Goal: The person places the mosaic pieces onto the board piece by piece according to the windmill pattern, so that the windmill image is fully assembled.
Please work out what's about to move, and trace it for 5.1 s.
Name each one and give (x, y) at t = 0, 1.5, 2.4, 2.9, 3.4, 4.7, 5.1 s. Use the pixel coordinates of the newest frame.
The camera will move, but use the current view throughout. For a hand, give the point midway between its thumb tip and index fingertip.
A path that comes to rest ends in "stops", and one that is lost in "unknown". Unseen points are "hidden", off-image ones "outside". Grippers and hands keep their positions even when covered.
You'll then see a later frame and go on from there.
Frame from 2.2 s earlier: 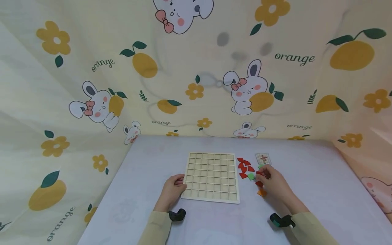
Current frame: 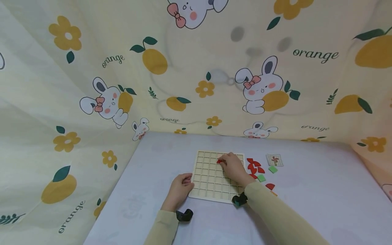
red quarter-circle mosaic piece: (270, 186) (270, 186) (270, 186) (270, 186) (271, 185) (264, 175) (234, 168)
right hand: (222, 162) (259, 170) (273, 185) (274, 187) (274, 187) (264, 179) (235, 170)

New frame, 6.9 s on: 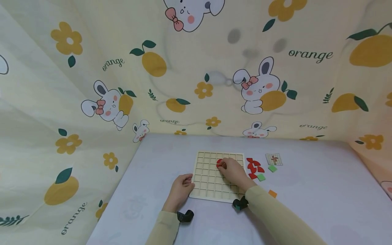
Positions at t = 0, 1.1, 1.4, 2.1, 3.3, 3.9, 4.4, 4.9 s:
red quarter-circle mosaic piece: (252, 176) (252, 176) (252, 176) (252, 175) (252, 176) (242, 172) (231, 169) (227, 168)
right hand: (222, 168) (246, 167) (253, 169) (254, 176) (255, 179) (247, 173) (234, 170) (231, 168)

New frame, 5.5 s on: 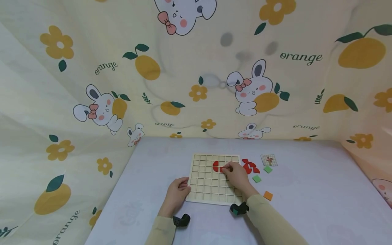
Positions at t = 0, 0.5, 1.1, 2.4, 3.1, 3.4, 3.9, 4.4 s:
right hand: (226, 170) (226, 170) (225, 170) (224, 168) (224, 170) (224, 170) (247, 166) (255, 170)

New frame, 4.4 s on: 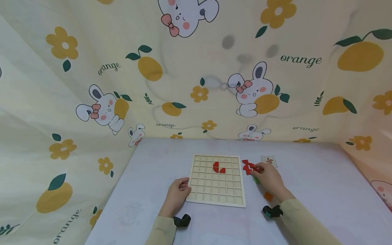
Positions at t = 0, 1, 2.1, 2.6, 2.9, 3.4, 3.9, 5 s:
red quarter-circle mosaic piece: (257, 169) (256, 169) (244, 168) (232, 169) (231, 169) stops
right hand: (255, 171) (258, 173) (246, 169) (234, 170) (233, 170) (231, 171) (231, 172) (236, 168)

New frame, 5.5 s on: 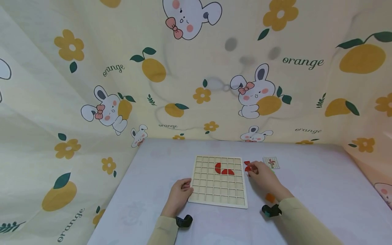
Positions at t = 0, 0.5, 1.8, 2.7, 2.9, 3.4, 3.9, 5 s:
red quarter-circle mosaic piece: hidden (250, 172) (250, 172) (244, 172) (236, 171) (211, 173) stops
right hand: (252, 170) (252, 172) (253, 175) (248, 172) (238, 171) (215, 173) (214, 175) (220, 175)

